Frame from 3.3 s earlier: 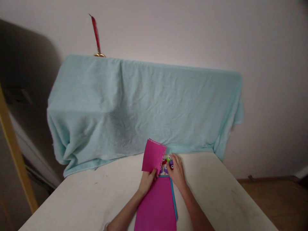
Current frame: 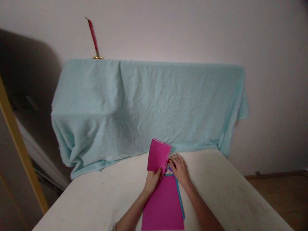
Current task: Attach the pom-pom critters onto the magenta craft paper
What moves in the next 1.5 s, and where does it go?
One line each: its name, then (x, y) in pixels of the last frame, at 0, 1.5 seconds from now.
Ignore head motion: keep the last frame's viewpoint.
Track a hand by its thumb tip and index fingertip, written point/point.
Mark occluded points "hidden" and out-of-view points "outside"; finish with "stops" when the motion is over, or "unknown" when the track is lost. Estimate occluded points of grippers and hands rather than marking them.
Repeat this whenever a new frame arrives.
right hand: (172, 162)/(169, 156) (175, 163)/(174, 160)

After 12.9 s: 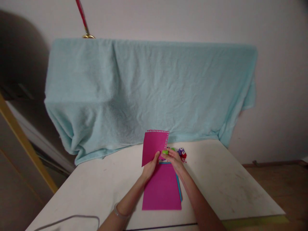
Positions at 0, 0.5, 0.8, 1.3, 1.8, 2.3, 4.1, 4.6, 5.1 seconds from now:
right hand: (162, 155)/(162, 150) (163, 154)/(163, 151) (163, 153)/(163, 151) (162, 155)/(162, 151) (160, 157)/(161, 153) (160, 157)/(161, 152) (161, 155)/(161, 153) (160, 158)/(162, 157) (161, 159)/(163, 157)

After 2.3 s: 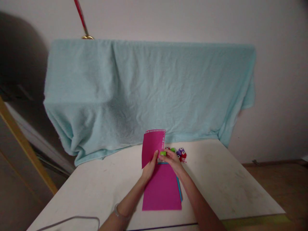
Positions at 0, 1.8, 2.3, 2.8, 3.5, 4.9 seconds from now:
magenta paper sheet with punched edges: (152, 146) hidden (151, 143) (151, 145) (150, 143) (145, 145)

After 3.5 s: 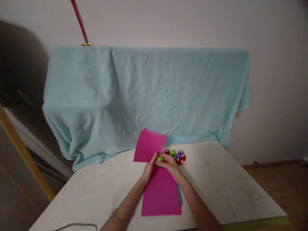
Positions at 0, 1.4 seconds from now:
right hand: (157, 163)/(158, 159) (161, 155)/(160, 153)

